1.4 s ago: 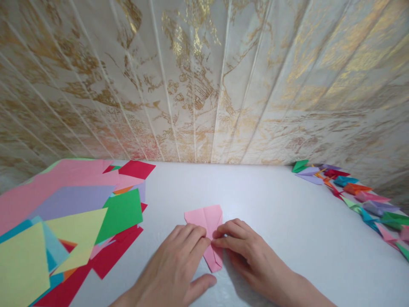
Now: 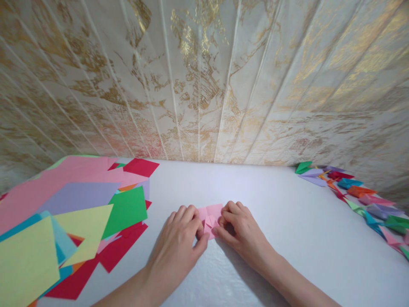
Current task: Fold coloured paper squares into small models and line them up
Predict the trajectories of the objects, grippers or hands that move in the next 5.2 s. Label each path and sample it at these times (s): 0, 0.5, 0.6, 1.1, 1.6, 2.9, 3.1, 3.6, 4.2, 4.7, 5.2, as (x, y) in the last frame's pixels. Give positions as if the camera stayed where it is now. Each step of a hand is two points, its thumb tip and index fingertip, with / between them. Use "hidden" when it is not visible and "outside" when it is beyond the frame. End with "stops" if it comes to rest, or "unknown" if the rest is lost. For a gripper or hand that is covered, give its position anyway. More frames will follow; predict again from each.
left hand: (199, 230)/(198, 240) (202, 231)/(201, 234) (203, 231)/(203, 233) (198, 232)/(205, 231) (199, 240)/(207, 235) (199, 234)/(201, 238) (200, 234)/(211, 231) (194, 232)/(213, 222) (204, 238)/(213, 243) (207, 246)/(214, 247) (211, 245)/(216, 244)
right hand: (216, 227)/(221, 232) (215, 231)/(217, 224) (220, 231)/(218, 221) (236, 235)/(218, 225) (226, 238)/(219, 228) (220, 230)/(226, 235) (222, 230)/(217, 228) (229, 243)/(213, 230) (221, 236)/(216, 242) (222, 234)/(224, 237) (226, 236)/(218, 228)

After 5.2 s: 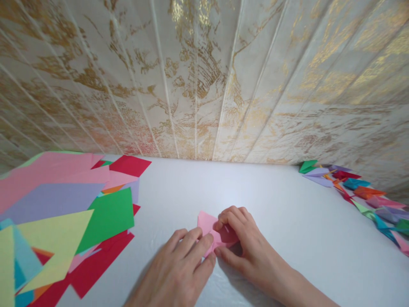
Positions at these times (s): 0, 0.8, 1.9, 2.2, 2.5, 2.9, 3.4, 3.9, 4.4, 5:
pink folded paper: (212, 233) (207, 238) (207, 237) (206, 236) (207, 236) (206, 236) (206, 237) (202, 239) (202, 236) (206, 231)
left hand: (209, 262)/(214, 257) (210, 271)/(212, 253) (205, 255)/(206, 266) (198, 246)/(195, 260) (199, 245)/(200, 259) (199, 244)/(198, 258) (197, 243)/(195, 257) (180, 235)/(184, 242) (197, 282)/(211, 263) (205, 270)/(214, 254)
right hand: (225, 246)/(217, 238) (227, 258)/(209, 271) (214, 258)/(216, 269) (214, 258)/(216, 265) (216, 253)/(217, 260) (217, 255)/(213, 258) (220, 270)/(214, 276) (222, 267)/(216, 276) (225, 267)/(216, 278) (224, 244)/(217, 251)

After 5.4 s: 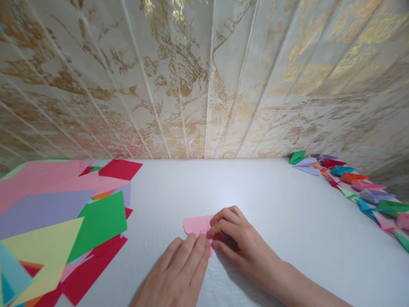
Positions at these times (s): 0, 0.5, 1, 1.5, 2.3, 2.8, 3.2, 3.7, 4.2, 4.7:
pink folded paper: (201, 230) (203, 235) (205, 239) (208, 248) (203, 245) (204, 245) (204, 243) (206, 240) (217, 264) (204, 247)
left hand: (193, 269)/(207, 250) (175, 266)/(204, 250) (186, 259)/(205, 252) (189, 256)/(203, 256) (185, 258)/(198, 264) (191, 263)/(201, 265) (195, 255)/(201, 255) (197, 255)/(201, 257) (207, 266)/(209, 276) (205, 237)/(203, 241)
right hand: (216, 241)/(210, 244) (216, 239)/(214, 248) (213, 240)/(214, 250) (211, 260)/(209, 251) (205, 249)/(210, 259) (212, 241)/(207, 251) (212, 249)/(208, 256) (218, 265)/(206, 257) (217, 252)/(225, 269) (213, 252)/(208, 255)

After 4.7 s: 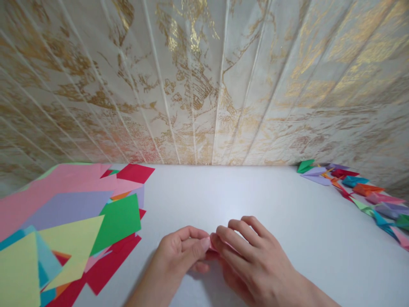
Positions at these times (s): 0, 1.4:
pink folded paper: (213, 248) (222, 260)
left hand: (214, 238)/(212, 243) (213, 244)/(206, 265)
right hand: (222, 253)/(216, 256) (215, 245)/(214, 246)

